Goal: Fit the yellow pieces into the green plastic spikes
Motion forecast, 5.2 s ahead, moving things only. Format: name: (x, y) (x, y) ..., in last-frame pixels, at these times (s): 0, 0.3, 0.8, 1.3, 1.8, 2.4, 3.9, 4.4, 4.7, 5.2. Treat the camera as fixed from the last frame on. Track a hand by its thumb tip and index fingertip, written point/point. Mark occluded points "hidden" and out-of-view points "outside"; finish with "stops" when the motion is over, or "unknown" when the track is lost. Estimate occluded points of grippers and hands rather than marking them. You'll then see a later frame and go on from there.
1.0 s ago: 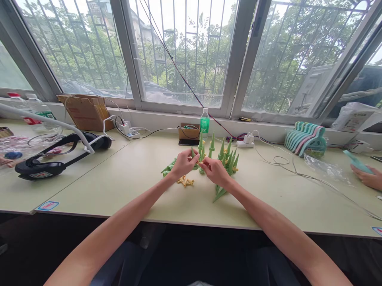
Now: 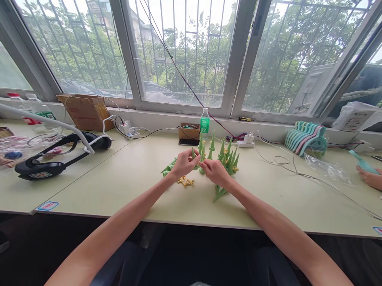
right hand: (200, 163)/(204, 172) (200, 164)/(201, 167) (200, 163)/(202, 168) (203, 161)/(206, 170) (203, 161)/(202, 164) (203, 160)/(209, 168) (202, 162)/(203, 166) (203, 162)/(204, 166) (203, 162)/(205, 167) (200, 164)/(204, 169)

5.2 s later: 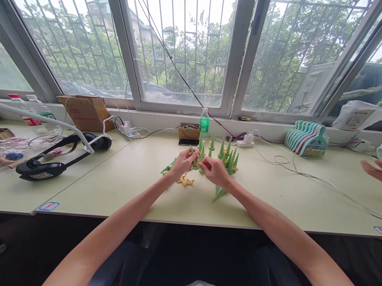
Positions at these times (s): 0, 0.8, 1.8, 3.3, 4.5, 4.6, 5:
left hand: (200, 152)/(199, 155) (202, 161)/(202, 158) (202, 153)/(201, 156) (203, 156)/(201, 159) (203, 158)/(203, 163) stops

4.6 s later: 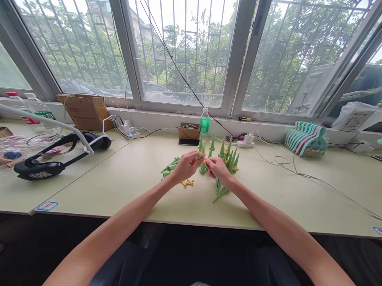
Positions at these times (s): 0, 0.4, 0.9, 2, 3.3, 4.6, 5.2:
left hand: (204, 158)/(203, 163) (204, 159)/(203, 163) (204, 159)/(203, 162) (198, 158)/(196, 160) (197, 158)/(194, 162) (198, 152)/(198, 160) (190, 157)/(192, 158)
right hand: (204, 158)/(211, 167) (205, 159)/(211, 167) (205, 157)/(209, 167) (202, 161)/(212, 171) (198, 169)/(209, 176) stops

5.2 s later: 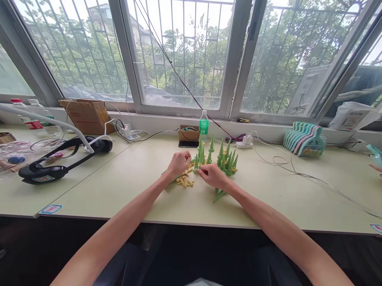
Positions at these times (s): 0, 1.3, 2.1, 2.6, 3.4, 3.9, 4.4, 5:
green plastic spike: hidden hidden hidden (189, 162) (189, 160) (184, 147) (189, 157) (195, 167)
left hand: (190, 158)/(192, 160) (192, 167)/(194, 160) (194, 164)/(192, 163) (190, 165)/(188, 166) (190, 159)/(187, 162) (184, 150)/(185, 148) (194, 160)/(186, 167) (199, 166)/(189, 171)
right hand: (197, 170)/(209, 175) (198, 172)/(209, 178) (207, 187)/(213, 190) (203, 187)/(211, 191) (190, 178)/(199, 182) (199, 171)/(199, 173) (198, 172)/(197, 171) (199, 175)/(201, 182)

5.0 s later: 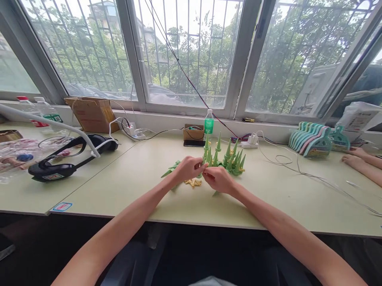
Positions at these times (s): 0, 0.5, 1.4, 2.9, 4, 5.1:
green plastic spike: (201, 166) (201, 171) (202, 165) (197, 157) stops
small yellow plastic piece: hidden hidden (201, 181) (207, 164) (209, 165) (205, 166)
left hand: (206, 165)/(195, 169) (207, 167)/(196, 171) (205, 165)/(200, 169) (207, 157)/(202, 162) stops
right hand: (206, 174)/(208, 181) (202, 184)/(201, 184) (203, 182)/(202, 184) (210, 165)/(210, 169) (209, 165)/(210, 172) (204, 170)/(204, 166)

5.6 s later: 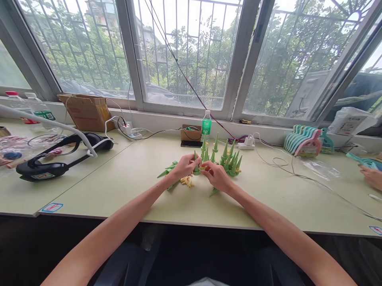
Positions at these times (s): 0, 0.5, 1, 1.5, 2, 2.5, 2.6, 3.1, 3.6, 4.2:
green plastic spike: (195, 158) (197, 160) (198, 162) (198, 162) (199, 163) stops
small yellow plastic piece: (201, 168) (202, 167) (203, 166) (203, 166) (205, 165) (205, 165) (205, 165) (206, 164) stops
left hand: (203, 159)/(199, 165) (204, 161)/(200, 166) (205, 164)/(201, 168) (206, 164)/(202, 168) (204, 160)/(203, 170) (196, 152)/(204, 167) (197, 152)/(203, 165) (202, 157)/(199, 165) (203, 157)/(198, 167) (204, 160)/(203, 166)
right hand: (202, 171)/(201, 169) (203, 169)/(202, 172) (204, 168)/(207, 175) (205, 166)/(207, 174) (206, 166)/(207, 174) (206, 165)/(209, 173) (206, 164)/(209, 172) stops

